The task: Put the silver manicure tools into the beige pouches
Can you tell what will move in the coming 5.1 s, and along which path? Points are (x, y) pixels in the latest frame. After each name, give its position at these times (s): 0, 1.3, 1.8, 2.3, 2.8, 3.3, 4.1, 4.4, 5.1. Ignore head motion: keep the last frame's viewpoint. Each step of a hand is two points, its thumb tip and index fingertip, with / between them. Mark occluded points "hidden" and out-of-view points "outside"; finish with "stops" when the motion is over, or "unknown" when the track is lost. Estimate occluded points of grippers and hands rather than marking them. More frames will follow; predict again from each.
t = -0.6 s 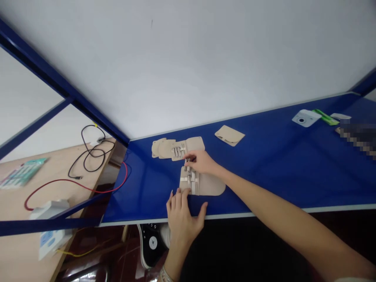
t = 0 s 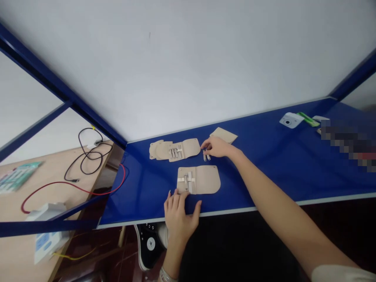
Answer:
large silver nail clipper: (186, 182) (185, 171) (185, 173) (186, 174) (185, 172) (187, 169) (196, 167) stops
left hand: (196, 201)/(190, 194) (195, 202)/(188, 194) (196, 202)/(186, 189) (197, 203)/(189, 191) (198, 203)/(189, 192) (198, 203)/(189, 192) (211, 250)/(208, 247) (185, 205)/(180, 196) (192, 190)/(185, 177)
right hand: (205, 153)/(202, 150) (184, 169)/(181, 163) (184, 172)/(180, 167) (184, 172)/(180, 167) (182, 172)/(178, 165) (184, 164)/(181, 159) (201, 176)/(201, 168) (204, 187)/(206, 170) (206, 190)/(205, 176)

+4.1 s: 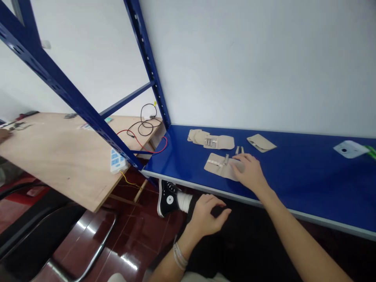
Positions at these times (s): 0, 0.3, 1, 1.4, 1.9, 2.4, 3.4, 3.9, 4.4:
large silver nail clipper: (226, 159) (226, 159) (226, 159) (226, 158) (231, 151) (231, 153) (245, 150) stops
left hand: (228, 210)/(225, 208) (213, 176)/(210, 170) (219, 172)/(215, 161) (219, 171)/(215, 162) (220, 171)/(216, 163) (221, 172)/(216, 162) stops
right hand: (232, 163)/(233, 158) (231, 173)/(236, 161) (232, 176)/(233, 166) (224, 159)/(226, 161) (231, 152)/(233, 156) (234, 156)/(234, 157) (249, 155)/(248, 154) (245, 154)/(245, 152) (217, 162)/(222, 157)

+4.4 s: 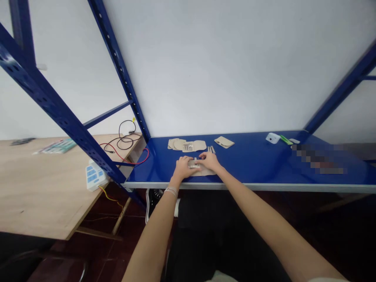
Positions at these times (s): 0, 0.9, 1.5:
right hand: (195, 162)/(199, 158) (197, 158)/(200, 159) (198, 165)/(198, 165)

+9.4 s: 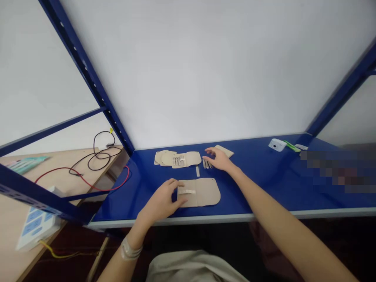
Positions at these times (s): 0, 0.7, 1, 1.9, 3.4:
left hand: (185, 202)/(186, 192) (191, 197)/(195, 194) (192, 199)/(190, 186) (189, 200)/(187, 182) (186, 201)/(186, 181)
right hand: (205, 159)/(206, 153) (208, 164)/(205, 158) (209, 166)/(207, 159) (209, 164)/(207, 156) (212, 161)/(212, 155)

